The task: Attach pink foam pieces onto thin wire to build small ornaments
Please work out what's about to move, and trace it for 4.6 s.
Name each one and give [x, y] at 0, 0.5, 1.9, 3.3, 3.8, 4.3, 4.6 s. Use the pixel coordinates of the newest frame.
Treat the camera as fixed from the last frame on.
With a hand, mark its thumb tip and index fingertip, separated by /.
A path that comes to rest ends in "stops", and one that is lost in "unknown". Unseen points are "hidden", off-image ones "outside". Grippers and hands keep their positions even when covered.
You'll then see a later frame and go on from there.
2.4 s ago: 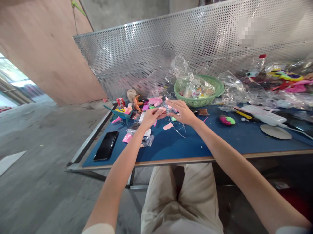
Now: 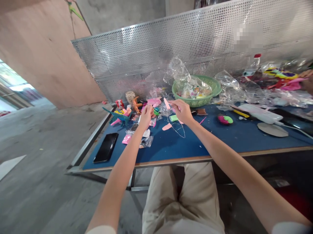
wire frame with pink foam tips: [170, 116] [169, 116] [169, 116] [171, 115] [176, 108] stops
pink foam piece: [150, 106] hidden [149, 107] [153, 107] [157, 108] [161, 111] [161, 111]
left hand: [152, 103]/[152, 110] [164, 111]/[164, 113] [153, 104]/[153, 105] [156, 107]/[157, 105] [161, 108]/[159, 104] [163, 110]/[165, 109] [163, 109]/[165, 109]
right hand: [172, 104]/[167, 105] [164, 113]/[164, 112] [166, 113]/[163, 110] [168, 113]/[169, 113] [175, 106]/[176, 108] stops

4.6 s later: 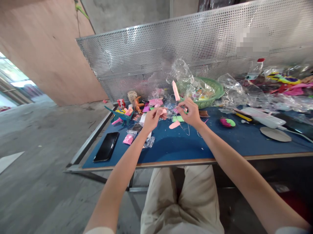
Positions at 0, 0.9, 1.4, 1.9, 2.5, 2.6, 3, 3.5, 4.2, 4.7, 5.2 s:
pink foam piece: [163, 112] [165, 114] [164, 111] [168, 113] [168, 116] [168, 116] [169, 117] [167, 116] [170, 117] [171, 118] [172, 119]
left hand: [165, 110]/[168, 109] [167, 111]/[169, 111] [166, 111]/[166, 109] [169, 113]/[171, 112] [173, 116]/[173, 114] [173, 116]/[173, 113] [174, 117]/[174, 113] [174, 115]/[173, 113] [171, 116]/[174, 111] [173, 115]/[175, 116] [173, 112]/[176, 116]

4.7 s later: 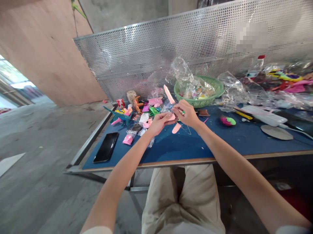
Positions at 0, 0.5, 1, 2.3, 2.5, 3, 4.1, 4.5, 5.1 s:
wire frame with pink foam tips: [175, 112] [175, 113] [180, 111] [178, 112] [176, 114] [175, 113] [175, 112] [174, 112] [181, 109]
pink foam piece: [171, 118] [171, 118] [174, 114] [172, 118] [172, 119] [171, 118] [168, 116] [168, 116] [175, 112]
left hand: [173, 114]/[175, 116] [173, 111]/[175, 116] [172, 112]/[174, 115] [176, 121]/[176, 115] [173, 121]/[173, 117] [172, 120]/[171, 118] [175, 117]/[172, 108] [174, 114]/[172, 108] [174, 117]/[174, 109]
right hand: [173, 109]/[174, 112] [173, 108]/[174, 112] [179, 103]/[180, 108] [176, 106]/[177, 111] [172, 110]/[174, 114] [171, 109]/[173, 113] [177, 105]/[175, 109] [176, 106]/[175, 109] [183, 99]/[183, 106]

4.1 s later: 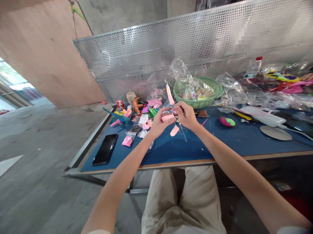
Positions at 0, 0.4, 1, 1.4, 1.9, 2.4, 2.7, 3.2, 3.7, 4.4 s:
wire frame with pink foam tips: [175, 113] [173, 113] [180, 110] [180, 111] [181, 111] [178, 113] [176, 114] [177, 114] [177, 114] [169, 112]
pink foam piece: [168, 118] [167, 117] [175, 114] [174, 116] [175, 115] [172, 118] [171, 120] [173, 119] [174, 115] [158, 107]
left hand: [175, 119]/[171, 109] [173, 116]/[172, 109] [173, 118]/[173, 111] [175, 120]/[174, 113] [175, 121]/[174, 113] [170, 113]/[173, 114] [173, 115]/[174, 117] [174, 122]/[175, 118] [173, 119]/[174, 113] [160, 108]/[162, 105]
right hand: [176, 106]/[174, 111] [175, 107]/[174, 110] [182, 101]/[183, 107] [180, 102]/[182, 109] [181, 101]/[183, 108] [176, 107]/[178, 112] [173, 110]/[176, 115] [173, 109]/[175, 114] [174, 105]/[176, 110] [173, 108]/[168, 106]

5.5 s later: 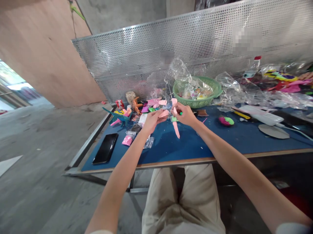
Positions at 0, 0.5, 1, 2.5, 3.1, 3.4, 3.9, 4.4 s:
left hand: [164, 108]/[165, 112] [168, 111]/[169, 115] [168, 111]/[169, 115] [168, 112]/[166, 109] [170, 114]/[168, 113] [165, 109]/[167, 113] stops

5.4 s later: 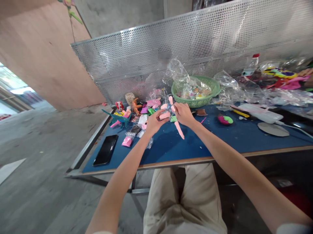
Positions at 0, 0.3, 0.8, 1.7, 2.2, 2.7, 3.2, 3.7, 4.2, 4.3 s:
left hand: [170, 119]/[166, 110] [169, 118]/[168, 113] [168, 118]/[167, 113] [166, 116]/[168, 117] [164, 115]/[166, 117] [166, 115]/[167, 117] [167, 116]/[168, 118] [168, 116]/[167, 116] [170, 120]/[167, 111] [170, 120]/[169, 114]

